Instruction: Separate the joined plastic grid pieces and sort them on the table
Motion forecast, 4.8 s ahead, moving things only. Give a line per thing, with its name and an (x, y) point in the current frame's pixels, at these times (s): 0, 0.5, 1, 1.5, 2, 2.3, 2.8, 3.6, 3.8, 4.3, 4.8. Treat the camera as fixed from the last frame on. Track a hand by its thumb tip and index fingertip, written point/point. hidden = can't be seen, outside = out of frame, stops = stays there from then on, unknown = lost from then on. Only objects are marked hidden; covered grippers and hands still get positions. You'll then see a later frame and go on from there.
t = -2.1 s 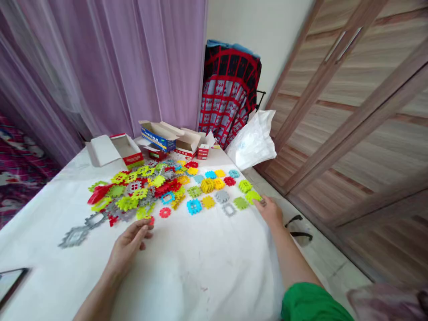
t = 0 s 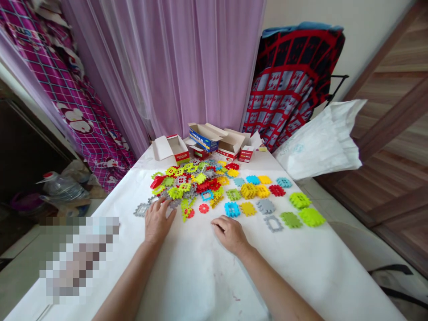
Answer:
grey square grid piece: (169, 199) (172, 200) (205, 219) (213, 219) (213, 221) (214, 224) (275, 219) (275, 222) stops
left hand: (175, 209)/(172, 201) (175, 204)/(168, 196) (202, 227)/(200, 212) (205, 225)/(205, 214) (204, 224)/(206, 216) (203, 224)/(206, 217) (197, 221)/(201, 215) (197, 221)/(200, 214) (196, 221)/(200, 214) (194, 221)/(199, 216) (166, 213)/(169, 206)
right hand: (217, 226)/(211, 226) (216, 226)/(211, 226) (218, 220)/(215, 212) (218, 224)/(215, 211) (215, 233)/(216, 213) (215, 232)/(215, 218) (272, 222)/(280, 215) (274, 229)/(281, 224) (274, 229)/(281, 224) (268, 224)/(277, 218) (206, 224)/(201, 220)

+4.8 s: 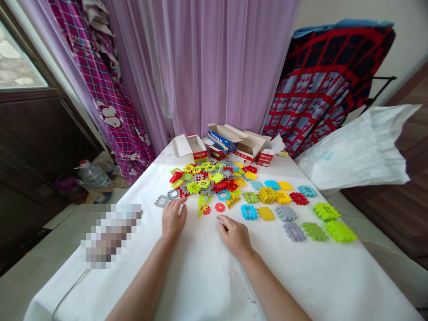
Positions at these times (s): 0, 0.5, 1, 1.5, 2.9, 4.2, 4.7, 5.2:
grey grid piece with round hole: (173, 194) (172, 195) (213, 214) (220, 214) (307, 241) (294, 231) stops
grey grid frame piece: (163, 201) (163, 201) (163, 201) (163, 201) (163, 201) (163, 201) (164, 204) (176, 206)
left hand: (184, 205)/(187, 199) (174, 198)/(174, 199) (207, 206)/(206, 213) (218, 216)/(216, 217) (218, 217)/(217, 217) (208, 213)/(208, 214) (165, 209)/(164, 206) (179, 210)/(177, 206)
right hand: (221, 221)/(216, 216) (222, 224)/(216, 221) (220, 222)/(219, 212) (225, 219)/(223, 211) (299, 238)/(308, 234) (238, 222)/(233, 218) (230, 226)/(225, 226) (231, 226)/(225, 226)

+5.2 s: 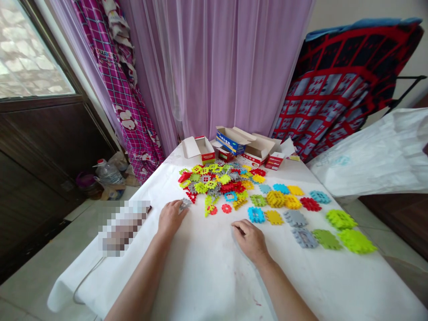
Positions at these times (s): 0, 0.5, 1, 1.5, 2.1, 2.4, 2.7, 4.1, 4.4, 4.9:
grey grid frame piece: (185, 204) (217, 222) (221, 228) (305, 232) (306, 235) stops
left hand: (187, 208)/(185, 204) (215, 210)/(212, 223) (216, 213)/(216, 227) (214, 214)/(215, 219) (216, 215)/(215, 220) (216, 216)/(215, 220) (216, 216)/(215, 220) (209, 209)/(212, 217) (209, 209)/(212, 218) (202, 207)/(207, 215)
right hand: (237, 227)/(231, 227) (227, 235)/(228, 215) (224, 238)/(224, 223) (299, 236)/(310, 232) (306, 243)/(315, 239) (305, 242)/(314, 239) (304, 243)/(315, 238) (214, 196)/(214, 184) (215, 190)/(214, 194) (206, 191)/(207, 188)

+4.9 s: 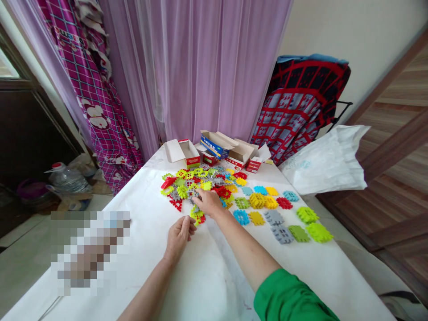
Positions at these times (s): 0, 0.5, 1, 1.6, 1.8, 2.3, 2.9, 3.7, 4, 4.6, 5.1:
grey grid frame piece: hidden (201, 202) (201, 202) (195, 214) (193, 211) (198, 216) (280, 227) (282, 231) stops
left hand: (190, 216)/(195, 224) (187, 214)/(192, 222) (189, 214)/(192, 222) (190, 215)/(190, 220) (191, 216)/(186, 218) (198, 223)/(193, 224) (200, 224)/(199, 227) (201, 223)/(198, 227) (200, 223)/(198, 227) (190, 220)/(189, 215) (189, 213)/(189, 205)
right hand: (193, 198)/(193, 194) (225, 199)/(222, 197) (206, 211)/(200, 199) (200, 222)/(185, 206) (202, 216)/(195, 197) (202, 225)/(200, 208) (290, 237)/(281, 221) (295, 242)/(284, 222) (287, 235)/(284, 222) (218, 236)/(212, 237) (220, 235)/(215, 236)

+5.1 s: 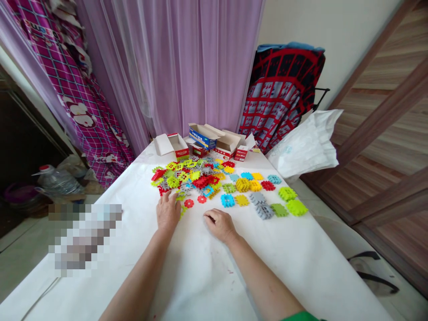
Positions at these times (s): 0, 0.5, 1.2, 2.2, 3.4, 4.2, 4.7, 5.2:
pile of colourful grid pieces: (186, 177) (186, 177) (186, 177) (186, 177) (188, 186) (186, 191) stops
left hand: (178, 200)/(178, 194) (164, 213)/(167, 206) (181, 221)/(187, 208) (175, 194)/(179, 184) (169, 166)/(166, 164) (180, 164)/(178, 162) (182, 162)/(182, 166) (186, 165)/(186, 165)
right hand: (207, 216)/(203, 218) (212, 213)/(208, 214) (212, 211)/(208, 214) (212, 195)/(208, 198) (203, 159)/(207, 157) (192, 160)/(190, 157) (201, 161)/(197, 163) (196, 166)/(197, 165)

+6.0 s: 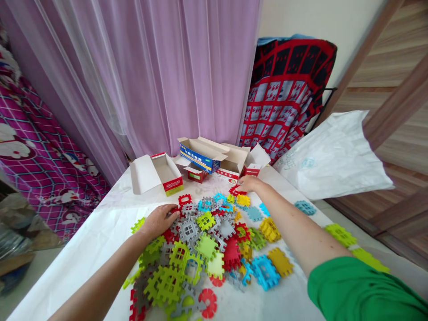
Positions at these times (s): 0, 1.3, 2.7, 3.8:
pile of colourful grid pieces: (191, 250) (188, 251) (188, 265) (188, 265)
left hand: (179, 213)/(179, 209) (164, 235)/(164, 226) outside outside

